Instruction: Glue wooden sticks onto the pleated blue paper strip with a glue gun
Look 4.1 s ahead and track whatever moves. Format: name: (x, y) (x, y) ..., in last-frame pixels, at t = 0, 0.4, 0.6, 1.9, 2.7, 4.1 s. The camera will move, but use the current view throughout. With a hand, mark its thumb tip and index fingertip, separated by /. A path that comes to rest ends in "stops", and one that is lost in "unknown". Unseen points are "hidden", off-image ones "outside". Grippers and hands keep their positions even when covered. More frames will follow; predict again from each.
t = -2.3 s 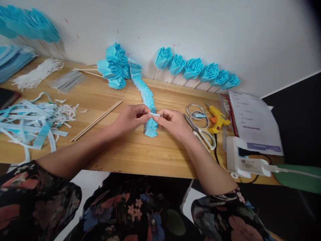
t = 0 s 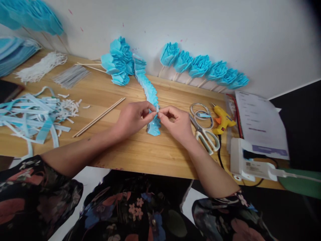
left hand: (155, 114)/(154, 115) (154, 116)/(154, 117) (153, 115)/(153, 117) (81, 89)/(79, 94) (153, 109)/(148, 111) (152, 114)/(153, 116)
right hand: (159, 114)/(157, 117) (158, 116)/(157, 120) (158, 115)/(157, 120) (163, 108)/(164, 113) (160, 110)/(159, 113) (159, 115)/(159, 120)

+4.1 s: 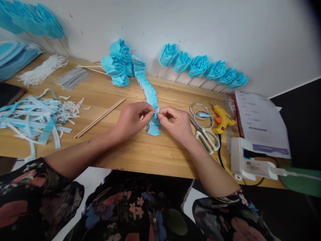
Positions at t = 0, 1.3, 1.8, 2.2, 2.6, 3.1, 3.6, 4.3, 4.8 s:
small folded blue petal: (156, 112) (152, 122) (160, 116) (167, 127) (165, 127) (171, 133) (159, 135) (158, 129) (159, 129)
left hand: (152, 114)/(153, 116) (149, 121)/(148, 123) (148, 107)/(151, 107) (137, 124)/(141, 125) (150, 125)/(155, 130) (158, 122)/(162, 127) (159, 122)/(162, 123) (156, 122)/(161, 121) (159, 124)/(161, 122)
right hand: (158, 115)/(158, 120) (154, 127)/(154, 127) (162, 120)/(165, 123) (170, 130)/(172, 132) (167, 130)/(169, 131) (174, 133)/(173, 134) (162, 134)/(161, 131) (162, 127)/(163, 124) (165, 124)/(165, 123)

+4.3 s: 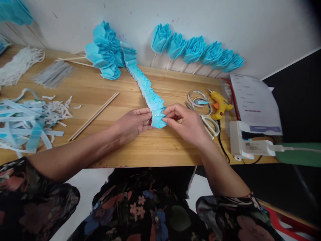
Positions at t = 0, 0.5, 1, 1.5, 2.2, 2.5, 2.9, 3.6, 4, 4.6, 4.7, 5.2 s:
small folded blue petal: (159, 122) (159, 121) (158, 121) (157, 122) (158, 120) (157, 120) (158, 120) (157, 119) (155, 130) stops
small folded blue petal: (201, 102) (201, 102) (201, 102) (201, 102) (201, 102) (201, 102) (201, 102) (201, 102) (201, 102) (195, 94) (179, 105) (162, 118)
left hand: (155, 114)/(161, 113) (159, 116)/(160, 113) (157, 115)/(160, 113) (157, 117)/(158, 114) (140, 101)/(138, 98) (81, 88)/(77, 73) (161, 114)/(150, 124) (156, 118)/(147, 124) (145, 111)/(134, 121) (115, 118)/(119, 112) (142, 126)/(146, 129) (158, 127)/(155, 131)
right hand: (162, 119)/(163, 116) (165, 115)/(165, 114) (157, 115)/(162, 118) (154, 118)/(159, 119) (157, 117)/(163, 119) (157, 117)/(162, 120) (159, 117)/(161, 119) (157, 116)/(161, 122) (207, 97)/(201, 96) (201, 99)/(194, 96) (190, 107)/(180, 105) (179, 119)/(173, 100)

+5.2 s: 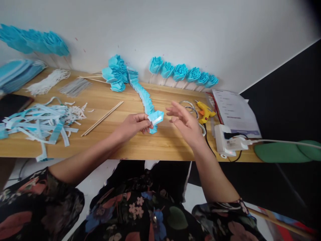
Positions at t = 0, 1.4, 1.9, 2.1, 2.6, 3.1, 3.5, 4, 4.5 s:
small folded blue petal: (153, 130) (153, 130) (153, 130) (153, 130) (153, 130) (156, 128) (158, 119) hidden hidden
small folded blue petal: (156, 118) (154, 115) (159, 117) (159, 119) (162, 117) (159, 114) (165, 127) (157, 125) (158, 124)
left hand: (153, 124)/(151, 127) (145, 121)/(143, 118) (109, 112)/(106, 99) (130, 122)/(130, 116) (141, 124)/(146, 126) (155, 121)/(159, 129) (156, 118)/(160, 119) stops
right hand: (169, 118)/(164, 105) (157, 119)/(156, 110) (163, 120)/(161, 113) (164, 121)/(162, 114) (166, 119)/(165, 116) (163, 115)/(161, 111) (169, 125)/(171, 121) (163, 125)/(161, 126) (163, 124)/(161, 123)

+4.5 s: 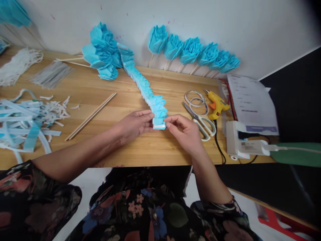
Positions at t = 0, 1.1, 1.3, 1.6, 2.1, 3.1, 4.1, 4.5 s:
small folded blue petal: (159, 123) (158, 120) (157, 119) (157, 119) (158, 119) (157, 117) (157, 118) (157, 112)
left hand: (156, 114)/(162, 115) (158, 117)/(158, 117) (157, 116)/(151, 120) (158, 117)/(149, 122) (157, 116)/(150, 121) (152, 115)/(149, 120) (154, 117)/(148, 121) (149, 105)/(146, 111)
right hand: (166, 124)/(163, 123) (156, 118)/(165, 121) (155, 116)/(167, 120) (156, 115)/(165, 121) (157, 113)/(160, 120) (157, 113)/(162, 119) (156, 117)/(161, 120) (158, 110)/(162, 116)

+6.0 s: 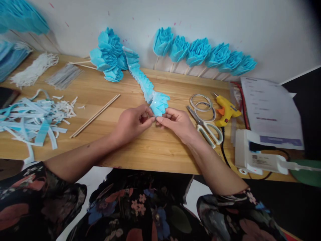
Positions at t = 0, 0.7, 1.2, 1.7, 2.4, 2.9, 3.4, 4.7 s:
small folded blue petal: (157, 112) (158, 113) (158, 114) (157, 115) (156, 113) (161, 108) (161, 109) (158, 120)
left hand: (153, 119)/(150, 120) (154, 120)/(151, 121) (153, 120)/(150, 120) (148, 119)/(151, 120) (94, 103)/(94, 105) unknown
right hand: (154, 118)/(155, 118) (155, 120)/(158, 120) (156, 121)/(157, 121) (154, 120)/(156, 120) (158, 118)/(159, 116) (162, 114)/(163, 112) (163, 114)/(163, 112) (159, 119)/(161, 122)

